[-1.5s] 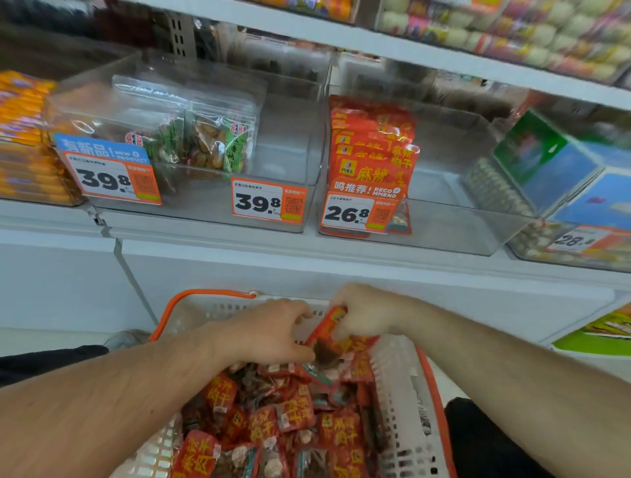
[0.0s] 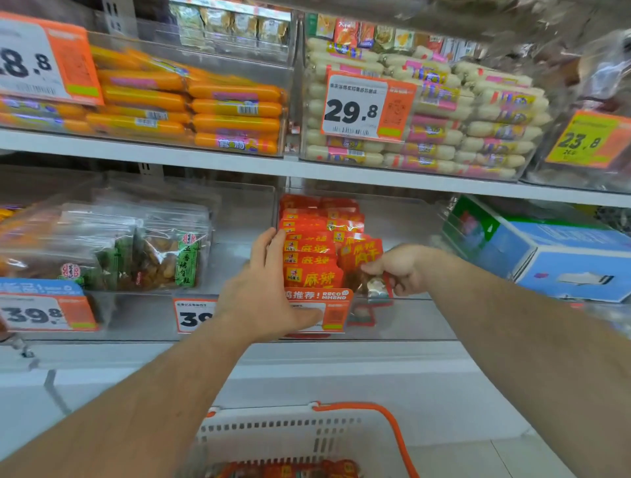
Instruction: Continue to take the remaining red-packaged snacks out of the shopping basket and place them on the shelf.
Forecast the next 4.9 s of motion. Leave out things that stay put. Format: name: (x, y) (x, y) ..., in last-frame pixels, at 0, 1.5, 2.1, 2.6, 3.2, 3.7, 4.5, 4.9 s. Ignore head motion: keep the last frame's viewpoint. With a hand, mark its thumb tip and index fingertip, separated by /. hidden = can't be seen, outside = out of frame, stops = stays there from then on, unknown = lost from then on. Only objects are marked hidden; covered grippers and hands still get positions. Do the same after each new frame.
red snack packet: (364, 268) (352, 256) (353, 252) (353, 252) (353, 252) (353, 252) (353, 252) hidden
red snack packet: hidden hidden hidden hidden outside outside (315, 337) (378, 257)
left hand: (326, 312)/(286, 228) (325, 307)/(284, 230) (319, 324)/(306, 253) outside outside (298, 469)/(276, 429) (333, 367)/(324, 322) (326, 280)/(272, 221)
right hand: (361, 272)/(373, 273) (335, 291)/(347, 282) (348, 263)/(369, 285) outside/(313, 476) outside (298, 438)/(284, 434) (314, 357)/(309, 339) (382, 249)/(387, 262)

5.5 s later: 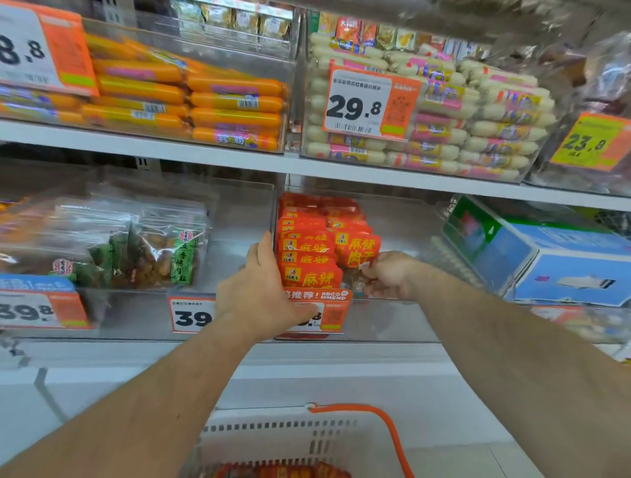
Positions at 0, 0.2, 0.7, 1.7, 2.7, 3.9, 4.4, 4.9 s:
red snack packet: hidden hidden hidden hidden (305, 473) (320, 404) (311, 339) (366, 280)
left hand: (325, 305)/(281, 237) (324, 305)/(276, 235) (324, 303)/(275, 232) (272, 441)/(280, 377) outside/(278, 422) (227, 408)/(253, 352) (302, 370)/(305, 348) (298, 275)/(291, 273)
right hand: (361, 270)/(360, 269) (362, 274)/(359, 272) (363, 287)/(365, 286) (303, 408)/(300, 408) (325, 448)/(317, 453) (319, 410)/(306, 398) (327, 319)/(355, 264) (368, 278)/(375, 285)

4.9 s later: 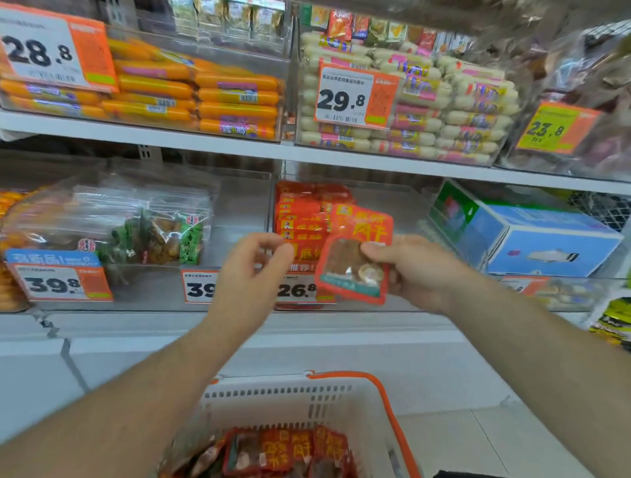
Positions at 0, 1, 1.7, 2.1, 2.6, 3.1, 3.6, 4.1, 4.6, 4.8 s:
red snack packet: (355, 253) (349, 270) (341, 278) stops
red snack packet: hidden hidden hidden hidden (324, 441) (283, 386) (288, 378) (314, 341) (317, 320) (349, 256)
left hand: (295, 245)/(289, 244) (316, 281)/(271, 229) (288, 445)/(285, 439) (282, 451)/(284, 443) (285, 439)/(302, 399) (294, 391)/(295, 374) (300, 367)/(299, 336) (255, 307)/(248, 302) (316, 330)/(319, 314) (286, 253)/(286, 242)
right hand: (356, 250)/(362, 255) (354, 273)/(363, 279) (322, 451)/(324, 446) unknown

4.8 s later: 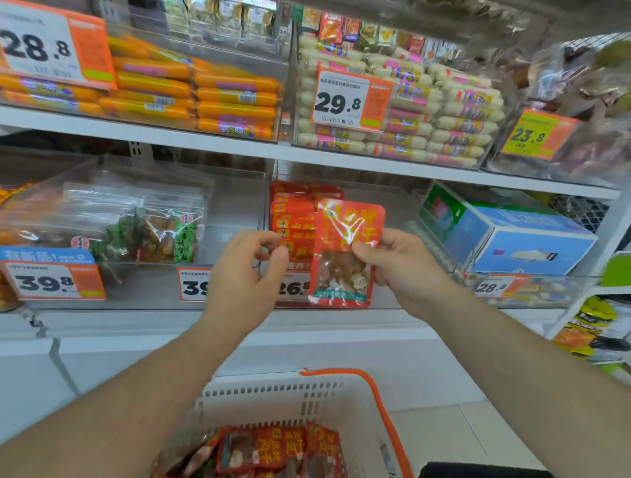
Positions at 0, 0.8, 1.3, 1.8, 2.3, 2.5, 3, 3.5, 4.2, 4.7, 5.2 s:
red snack packet: (346, 253) (344, 259) (344, 271) (344, 271) (344, 271) (344, 271) (344, 271) (344, 271) (344, 271) hidden hidden
red snack packet: hidden hidden hidden hidden hidden hidden (297, 421) (286, 358) (374, 215) (350, 266) (346, 265)
left hand: (285, 251)/(284, 240) (299, 271)/(261, 235) (295, 271)/(259, 226) (269, 451)/(271, 437) (276, 457)/(286, 440) (274, 461)/(282, 447) (277, 423)/(264, 378) (289, 358)/(291, 347) (314, 268)/(269, 228) (309, 269)/(264, 226) (309, 268)/(264, 224)
right hand: (353, 248)/(349, 245) (345, 266)/(347, 263) (361, 237)/(365, 231) outside outside outside (312, 399)/(319, 401) (300, 346)/(300, 342) (370, 225)/(375, 217) (358, 282)/(358, 281) (340, 282)/(342, 282)

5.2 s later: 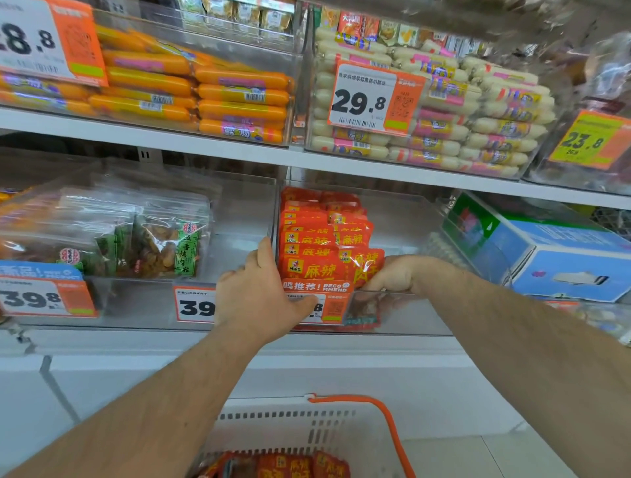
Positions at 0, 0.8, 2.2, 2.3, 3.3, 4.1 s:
red snack packet: (361, 283) (360, 261) (359, 256) (359, 255) (359, 276) (359, 276)
left hand: (320, 289)/(271, 238) (321, 290)/(270, 242) (321, 289)/(269, 240) (320, 289)/(268, 239) (273, 465)/(279, 428) outside
right hand: (354, 303)/(356, 301) (350, 293)/(364, 256) (349, 292)/(343, 277) (348, 292)/(345, 278) (285, 462)/(291, 458) outside

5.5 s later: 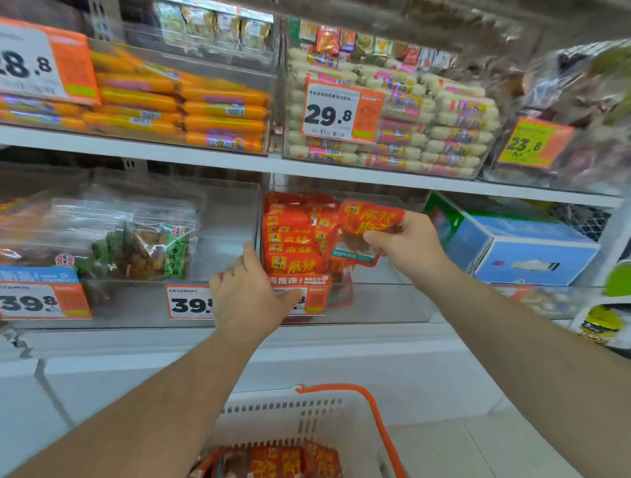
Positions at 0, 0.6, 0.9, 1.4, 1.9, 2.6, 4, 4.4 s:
red snack packet: (363, 233) (342, 276) (341, 277) (336, 289) stops
red snack packet: hidden hidden hidden hidden hidden outside (370, 223) (344, 265)
left hand: (306, 289)/(249, 247) (299, 290)/(253, 250) (299, 290)/(254, 250) (268, 347)/(274, 302) (245, 477)/outside (240, 458)/(250, 451) (290, 292)/(249, 252) (290, 289)/(249, 247)
right hand: (362, 233)/(363, 227) (345, 267)/(350, 271) (342, 262)/(350, 269) (304, 322)/(310, 318) outside (289, 466)/outside (384, 213)/(382, 207) (352, 254)/(348, 256)

